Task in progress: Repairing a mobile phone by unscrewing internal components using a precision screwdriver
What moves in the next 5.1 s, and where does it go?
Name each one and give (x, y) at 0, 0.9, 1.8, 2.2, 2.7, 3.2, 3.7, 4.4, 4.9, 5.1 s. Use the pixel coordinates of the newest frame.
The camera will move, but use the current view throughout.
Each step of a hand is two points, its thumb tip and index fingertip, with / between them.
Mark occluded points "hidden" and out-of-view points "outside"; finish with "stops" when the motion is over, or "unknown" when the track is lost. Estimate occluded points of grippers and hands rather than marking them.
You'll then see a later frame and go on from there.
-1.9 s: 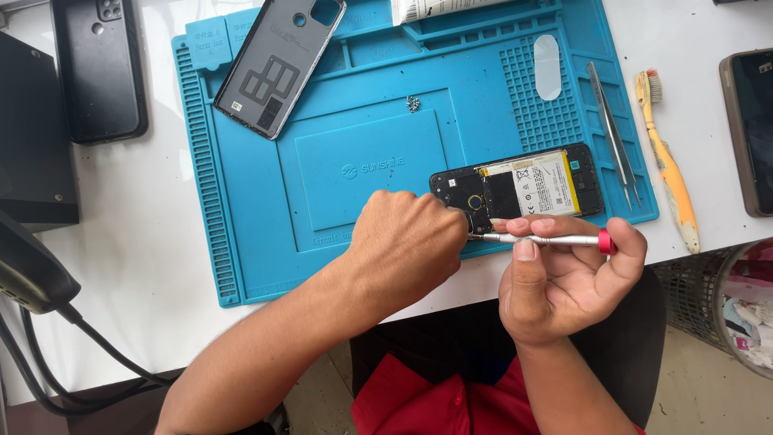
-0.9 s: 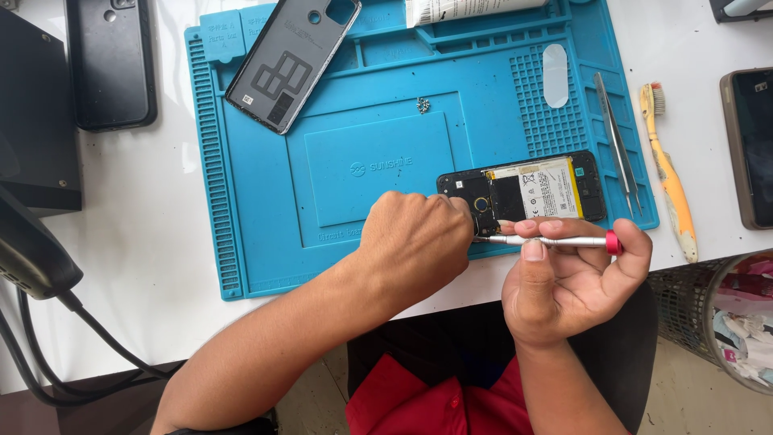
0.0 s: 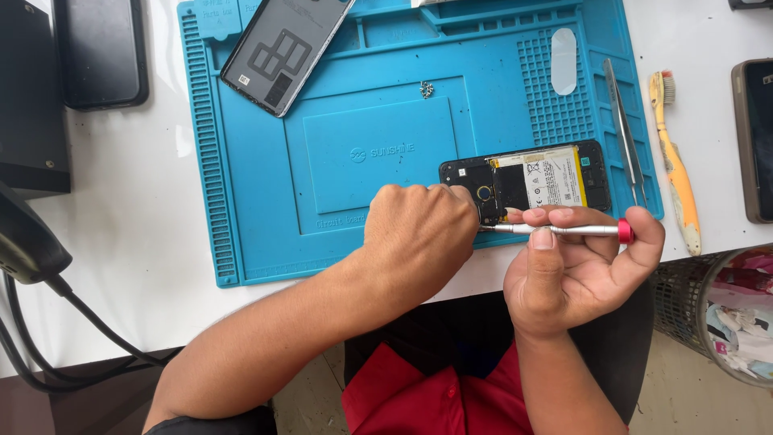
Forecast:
silver precision screwdriver with red cap: (557, 230) (555, 230) (562, 229) (559, 229) (557, 229) (558, 228) (559, 227) (557, 228) (550, 227) (537, 232)
left hand: (440, 211)/(444, 227) (441, 226)/(435, 220) (440, 217)/(445, 230) (442, 216)/(445, 223) (439, 228)/(431, 225) (440, 221)/(445, 227) (441, 216)/(448, 233) (445, 217)/(445, 224) (416, 201)/(416, 199) (419, 188)/(410, 185)
right hand: (546, 233)/(636, 214) (551, 232)/(639, 214) (551, 232)/(638, 211) (551, 232)/(637, 211) (554, 231)/(637, 207) (555, 228)/(638, 205) (554, 227)/(635, 204) (556, 226)/(638, 210) (549, 228)/(632, 209) (534, 231)/(611, 216)

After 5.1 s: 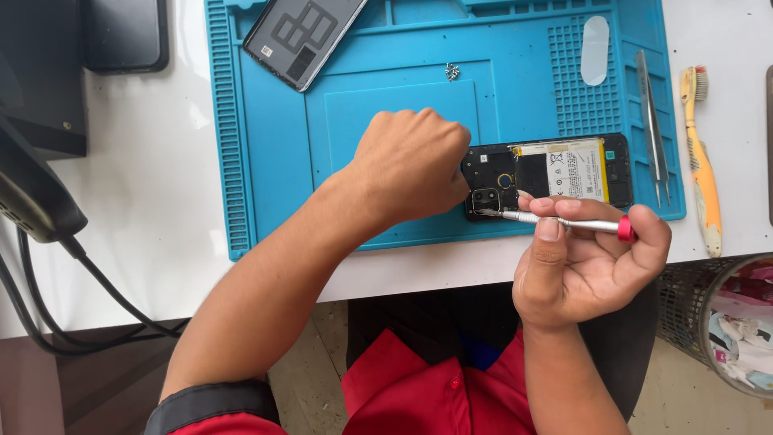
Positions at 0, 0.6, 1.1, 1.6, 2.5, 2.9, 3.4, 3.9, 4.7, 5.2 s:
silver precision screwdriver with red cap: (558, 221) (530, 228) (528, 218) (536, 217) (551, 228) (558, 226) (545, 206) (532, 202) (523, 178) (531, 164)
left hand: (436, 173)/(427, 169) (441, 164)/(427, 158) (441, 164)/(428, 158) (455, 204)/(445, 207) (446, 210)/(461, 215) (449, 205)/(447, 213) (418, 111)/(425, 129) (427, 83)/(438, 80) (447, 77)/(448, 67) (468, 110)/(461, 109)
right hand: (554, 221)/(638, 208) (502, 225)/(588, 225) (511, 215)/(586, 199) (513, 216)/(591, 198) (540, 230)/(641, 224) (545, 228)/(653, 222) (537, 213)/(620, 202) (520, 200)/(587, 189) (492, 191)/(569, 146) (511, 174)/(575, 128)

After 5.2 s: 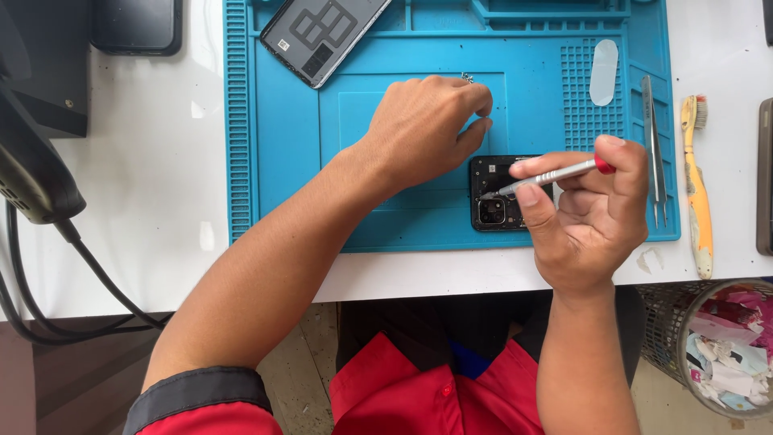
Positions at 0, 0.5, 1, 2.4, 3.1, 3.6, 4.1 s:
silver precision screwdriver with red cap: (548, 176) (548, 191) (540, 207) (549, 202) stops
left hand: (483, 119)/(475, 118) (488, 129)/(475, 132) (491, 132)/(473, 132) (494, 146)/(477, 143) (496, 145)/(480, 143) (494, 149)/(478, 146) (493, 148)/(475, 147)
right hand: (527, 184)/(595, 144) (522, 203)/(601, 168) (511, 210)/(583, 202) (530, 203)/(608, 189) (549, 208)/(633, 181) stops

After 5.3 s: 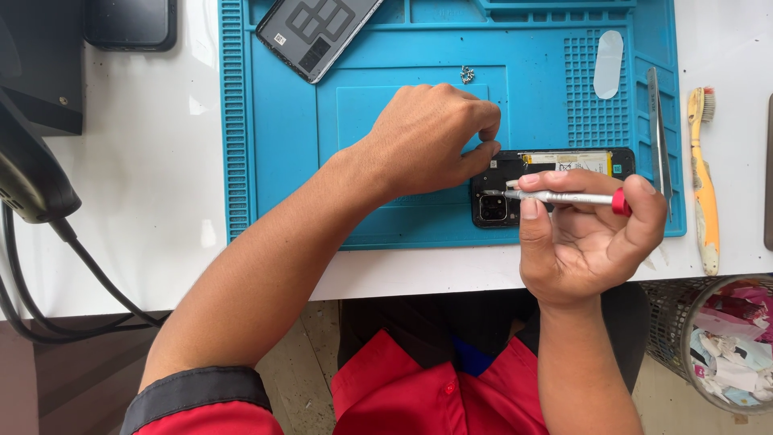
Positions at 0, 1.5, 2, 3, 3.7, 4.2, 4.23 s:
silver precision screwdriver with red cap: (557, 197) (569, 188) (558, 186) (554, 171) (556, 161) stops
left hand: (491, 143)/(478, 140) (467, 158)/(473, 165) (453, 74)/(458, 70) (456, 66)/(464, 75) (483, 98)/(471, 111) (487, 109)/(478, 117) (487, 109)/(478, 117)
right hand: (537, 201)/(633, 180) (554, 193)/(656, 174) (543, 188)/(625, 167) (522, 179)/(607, 143) (519, 173)/(608, 130) (532, 169)/(603, 135) (530, 169)/(598, 136)

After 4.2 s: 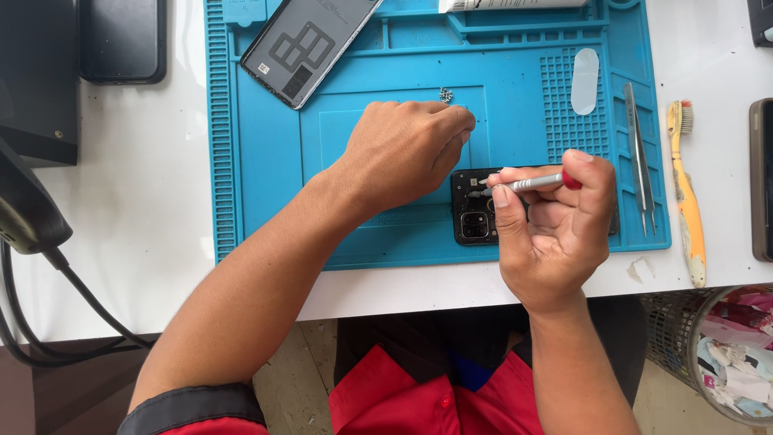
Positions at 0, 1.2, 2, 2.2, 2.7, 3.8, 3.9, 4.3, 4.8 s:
right hand: (504, 188)/(564, 157) (502, 188)/(558, 147) (504, 190)/(556, 172) (510, 193)/(558, 168) (507, 194)/(558, 168) (501, 189)/(562, 168) (501, 190)/(561, 171) (503, 193)/(570, 166) (490, 195)/(573, 164)

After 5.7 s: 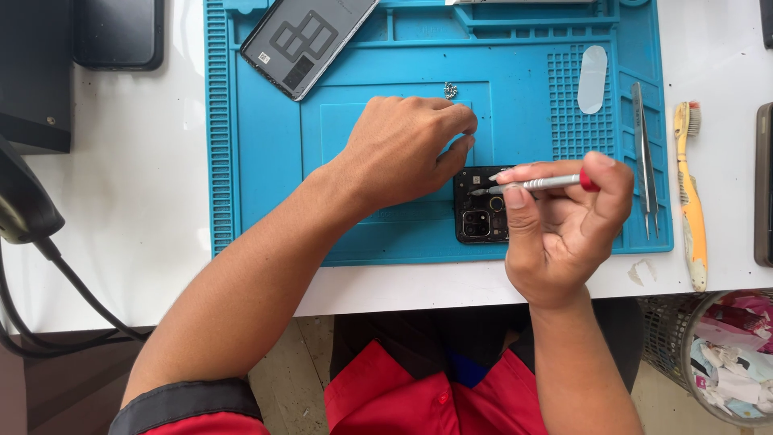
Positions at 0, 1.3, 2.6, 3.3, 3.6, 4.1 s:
silver precision screwdriver with red cap: (535, 185) (537, 185) (540, 187) (541, 183) (556, 190) (561, 188)
left hand: (466, 135)/(455, 138) (470, 204)/(461, 193) (466, 198)/(456, 194) (461, 201)/(452, 198) (459, 199)/(452, 200) (474, 201)/(463, 182)
right hand: (517, 189)/(587, 156) (507, 195)/(594, 160) (516, 199)/(597, 160) (517, 193)/(598, 152) (537, 193)/(638, 166) (542, 190)/(643, 163)

